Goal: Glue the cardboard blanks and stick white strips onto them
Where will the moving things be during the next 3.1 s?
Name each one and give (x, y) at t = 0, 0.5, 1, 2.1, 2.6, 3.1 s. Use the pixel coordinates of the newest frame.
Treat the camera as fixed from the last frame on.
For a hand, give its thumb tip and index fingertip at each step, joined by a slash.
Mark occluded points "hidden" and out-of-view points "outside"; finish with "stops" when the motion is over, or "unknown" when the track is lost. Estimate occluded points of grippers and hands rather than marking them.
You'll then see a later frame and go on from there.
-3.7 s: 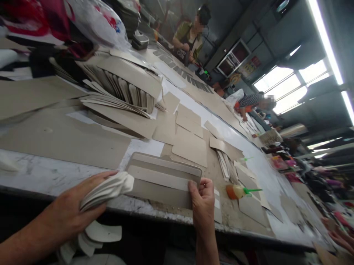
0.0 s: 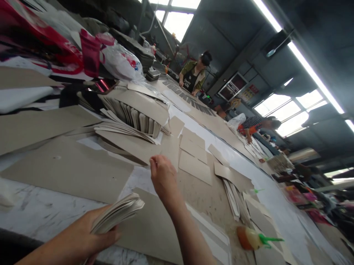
bundle of white strips: (113, 217) (91, 215) (67, 214) hidden hidden (129, 235)
white strip: hidden hidden (111, 178) (135, 240) hidden hidden
right hand: (152, 161)/(150, 163) (143, 132)/(141, 135) (131, 191)/(137, 205) (137, 245)/(141, 259) unknown

